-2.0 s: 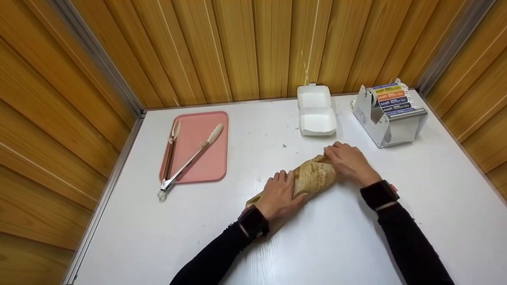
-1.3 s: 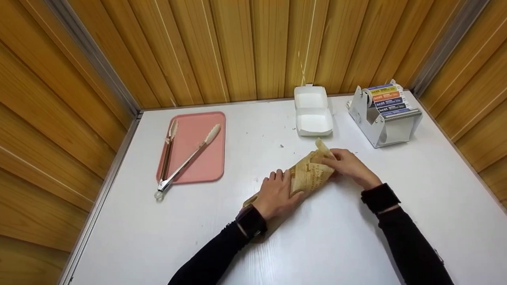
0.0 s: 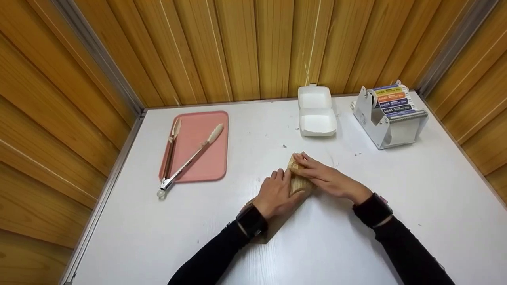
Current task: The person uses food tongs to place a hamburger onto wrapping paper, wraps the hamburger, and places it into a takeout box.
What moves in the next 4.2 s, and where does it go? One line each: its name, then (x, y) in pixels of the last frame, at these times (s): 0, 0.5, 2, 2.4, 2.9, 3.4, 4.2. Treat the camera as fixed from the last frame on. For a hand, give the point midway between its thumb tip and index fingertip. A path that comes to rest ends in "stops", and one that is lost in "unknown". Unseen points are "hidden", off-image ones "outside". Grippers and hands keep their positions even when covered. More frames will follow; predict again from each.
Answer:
hamburger wrapped in brown paper: (297, 182) (293, 182) (291, 184) (290, 184) (282, 193) (282, 195) (290, 197)
left hand: (302, 183) (301, 178) (297, 182) (296, 182) (284, 186) (281, 186) (287, 193)
right hand: (303, 175) (296, 189) (292, 174) (290, 176) (290, 175) (293, 187) (302, 206)

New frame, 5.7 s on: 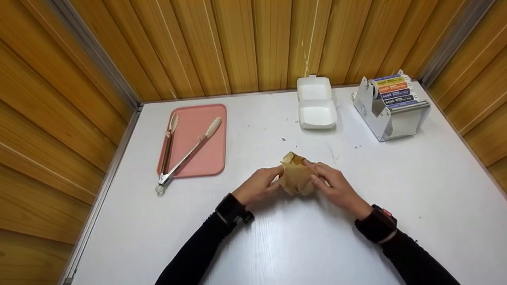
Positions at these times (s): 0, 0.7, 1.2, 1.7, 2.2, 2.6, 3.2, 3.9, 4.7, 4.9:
hamburger wrapped in brown paper: (297, 176) (306, 176) (309, 177) (309, 174) (310, 176) (312, 176) (310, 184) (306, 185) (301, 189) (300, 189)
left hand: (291, 182) (295, 180) (298, 174) (305, 172) (312, 179) (311, 176) (313, 172) (309, 172) (299, 173) (298, 175)
right hand: (312, 178) (319, 176) (323, 174) (324, 173) (324, 171) (324, 162) (317, 166) (303, 184) (300, 189) (299, 189)

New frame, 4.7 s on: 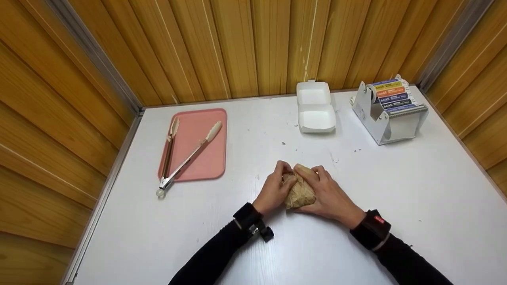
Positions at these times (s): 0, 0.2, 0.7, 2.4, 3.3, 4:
left hand: (298, 176) (297, 178) (297, 178) (302, 195) stops

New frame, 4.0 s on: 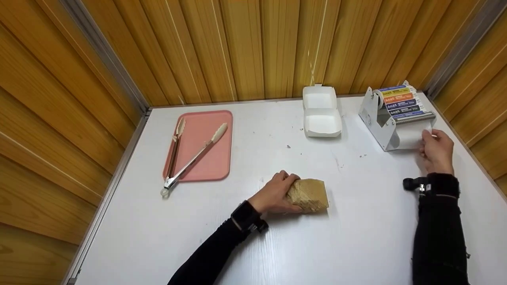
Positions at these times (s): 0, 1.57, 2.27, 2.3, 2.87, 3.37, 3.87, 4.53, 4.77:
blue sticker label: (408, 114) (408, 114) (408, 114) (408, 114) (413, 119) (428, 119) (458, 112) (304, 158) (301, 165)
right hand: (427, 134) (425, 142) (433, 122) (428, 122) (413, 121) (446, 113) (485, 111) (314, 165) (310, 177)

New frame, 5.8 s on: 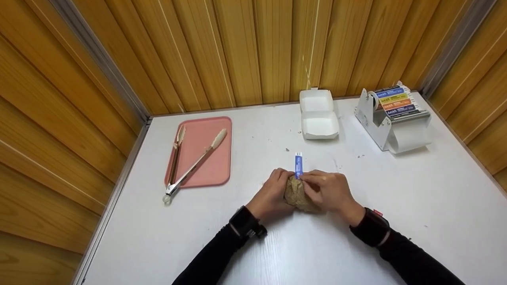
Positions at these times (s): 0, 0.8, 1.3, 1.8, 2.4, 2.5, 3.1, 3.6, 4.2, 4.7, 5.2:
hamburger wrapped in brown paper: (299, 195) (303, 197) (306, 200) (310, 205) (298, 187) (296, 186) stops
white clamshell takeout box: (318, 114) (318, 114) (318, 114) (318, 114) (318, 114) (318, 114) (318, 114) (318, 114) (318, 114) (312, 120) (294, 135)
blue sticker label: (299, 165) (303, 179) (307, 184) (308, 189) (292, 173) (290, 172) (290, 170) (289, 170) hidden hidden hidden
left hand: (299, 192) (301, 191) (298, 188) (300, 199) (297, 192) (296, 192) (293, 184) stops
right hand: (306, 183) (305, 182) (308, 193) (309, 200) (299, 185) (300, 184) (303, 182) (302, 180) (329, 139) (324, 147) (303, 165)

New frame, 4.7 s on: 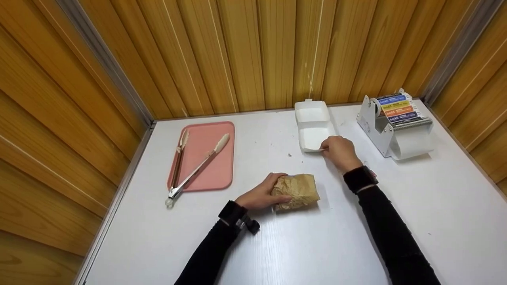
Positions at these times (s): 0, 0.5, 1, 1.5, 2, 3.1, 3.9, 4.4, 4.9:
hamburger wrapped in brown paper: (295, 192) (295, 193) (295, 193) (295, 194) (294, 198) (291, 147) (292, 157) stops
white clamshell takeout box: (314, 126) (297, 140) (290, 144) stops
left hand: (295, 189) (294, 190) (294, 190) (295, 190) (295, 194) (288, 150) (288, 160) stops
right hand: (326, 153) (305, 170) (302, 176) (303, 170) (305, 201) (303, 149) (302, 158) (303, 160) (308, 155)

